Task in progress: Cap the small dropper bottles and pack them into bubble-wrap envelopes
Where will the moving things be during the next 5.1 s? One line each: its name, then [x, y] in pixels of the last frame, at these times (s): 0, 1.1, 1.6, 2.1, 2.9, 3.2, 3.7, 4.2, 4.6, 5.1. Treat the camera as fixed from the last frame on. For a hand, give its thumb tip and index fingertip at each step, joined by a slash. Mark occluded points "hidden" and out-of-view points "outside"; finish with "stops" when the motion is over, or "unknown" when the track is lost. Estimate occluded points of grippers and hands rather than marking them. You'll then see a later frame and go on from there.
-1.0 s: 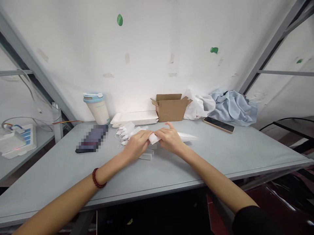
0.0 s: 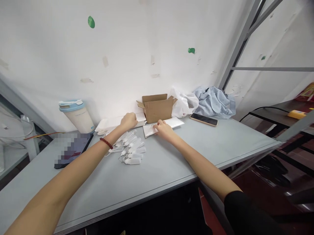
white bubble-wrap envelope: [117, 122] [121, 119] [132, 127] [140, 131] [153, 136] [147, 135] [159, 124] [159, 127] [157, 130] [156, 132]
small clear dropper bottle: hidden hidden hidden hidden hidden hidden hidden [124, 150] [123, 135] [127, 135]
right hand: [157, 133]/[154, 129] [144, 134]/[143, 122] [156, 128]/[149, 128] [149, 138]/[144, 124] [142, 149]/[135, 129] [146, 141]/[139, 129] [156, 127]/[152, 118] [155, 130]/[151, 122] [152, 134]/[147, 126] [150, 137]/[144, 129]

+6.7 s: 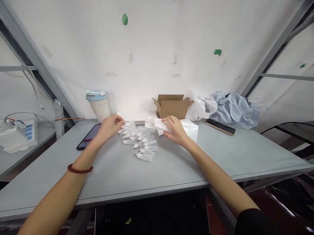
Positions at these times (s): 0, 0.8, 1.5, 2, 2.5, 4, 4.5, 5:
white bubble-wrap envelope: [174, 128] [170, 131] [177, 127] [176, 126] [172, 130] [164, 133] [168, 133] [169, 134]
small clear dropper bottle: [126, 123] [142, 127] hidden hidden hidden hidden hidden hidden
small clear dropper bottle: hidden hidden [130, 130] [132, 132] [141, 127] hidden hidden hidden
left hand: [125, 122]/[123, 123] [139, 124]/[140, 125] [131, 132]/[129, 134] [130, 131]/[130, 135] [140, 126]/[140, 129] [143, 126]/[142, 121] [144, 129]/[148, 123] [148, 135]/[155, 129]
right hand: [166, 131]/[161, 122] [162, 137]/[156, 127] [168, 129]/[164, 120] [168, 129]/[164, 120] [163, 135]/[157, 125] [158, 134]/[151, 125] [162, 132]/[154, 125] [160, 132]/[154, 131]

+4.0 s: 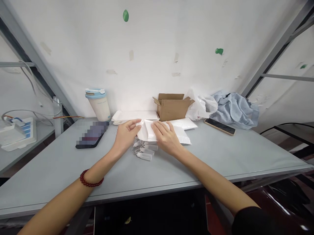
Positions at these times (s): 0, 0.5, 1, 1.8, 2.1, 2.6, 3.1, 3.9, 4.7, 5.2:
white bubble-wrap envelope: [164, 133] [168, 132] [169, 134] [176, 134] [177, 134] [176, 123] [177, 124] [179, 123] [183, 121] [183, 121]
white bubble-wrap envelope: [135, 115] [135, 115] [135, 115] [135, 115] [135, 115] [135, 115] [135, 115] [135, 115] [141, 128] [147, 122]
left hand: [143, 125]/[143, 120] [144, 128]/[148, 122] [148, 134]/[156, 128] [157, 137]/[149, 146] [159, 137]/[155, 142] [167, 127]/[167, 127] [158, 126]/[158, 125] [141, 116]/[144, 117] [156, 131]/[159, 131] [131, 120]/[130, 119]
right hand: [159, 133]/[151, 125] [162, 131]/[154, 125] [160, 131]/[154, 130] [159, 127]/[158, 129] [159, 126]/[160, 124] [174, 129]/[171, 122] [172, 132]/[171, 124] [168, 132]/[168, 124] [166, 126]/[163, 125] [172, 126]/[166, 123]

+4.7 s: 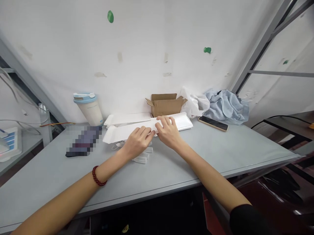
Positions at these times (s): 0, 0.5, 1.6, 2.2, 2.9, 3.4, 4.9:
white bubble-wrap envelope: [132, 131] [139, 124] [161, 135] [168, 131] [166, 133] [168, 131] [166, 136]
small clear dropper bottle: [140, 160] [140, 160] [140, 160] [141, 163] [141, 129] hidden hidden
small clear dropper bottle: hidden hidden hidden [144, 157] [144, 157] [144, 157] [141, 130]
left hand: [149, 133]/[152, 133] [123, 123]/[123, 122] [142, 132]/[139, 137] [138, 165]/[139, 163] [138, 127]/[143, 127] [143, 136]/[143, 137] [142, 131]/[147, 136]
right hand: [159, 127]/[156, 126] [166, 126]/[159, 124] [151, 141]/[148, 124] [157, 134]/[155, 123] [155, 136]/[151, 125] [157, 132]/[155, 122] [153, 137]/[149, 128]

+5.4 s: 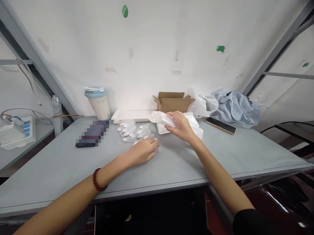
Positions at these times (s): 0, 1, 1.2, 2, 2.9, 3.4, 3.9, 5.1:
white bubble-wrap envelope: [178, 125] [174, 130] [173, 133] [173, 135] [171, 135] [174, 136] [168, 134] [187, 141]
small clear dropper bottle: [155, 148] [147, 123] [149, 125] hidden hidden hidden hidden hidden
left hand: [155, 151]/[158, 149] [144, 122]/[145, 122] [145, 123]/[149, 128] [148, 125]/[150, 137] [145, 123]/[148, 119] [151, 134]/[154, 122] [151, 133]/[154, 135] [168, 158]/[167, 151]
right hand: [166, 126]/[165, 116] [160, 131]/[158, 121] [158, 134]/[155, 124] [158, 135]/[153, 127] [159, 134]/[153, 125] [157, 133]/[155, 129] [152, 136]/[157, 130] [167, 136]/[167, 137]

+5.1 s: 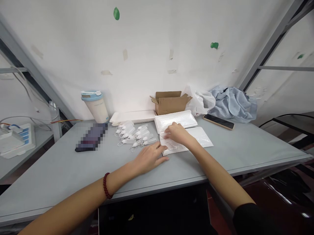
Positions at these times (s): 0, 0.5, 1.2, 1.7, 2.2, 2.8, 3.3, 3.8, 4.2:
white bubble-wrap envelope: hidden hidden [173, 127] [173, 127] [173, 127] [176, 125] [180, 125] [174, 126] [175, 125]
white bubble-wrap envelope: [186, 140] [186, 140] [180, 137] [181, 136] [179, 136] [179, 136] [179, 136] [184, 133] [183, 132]
left hand: [168, 158]/[167, 150] [167, 154]/[166, 151] [160, 147]/[159, 151] [166, 142]/[163, 147] unknown
right hand: [166, 136]/[167, 137] [167, 135]/[166, 130] [179, 127]/[178, 126] [181, 127]/[172, 117] [180, 124]/[169, 119] [183, 124]/[179, 115] [186, 117]/[190, 113] [188, 115]/[191, 110] [190, 115]/[191, 113]

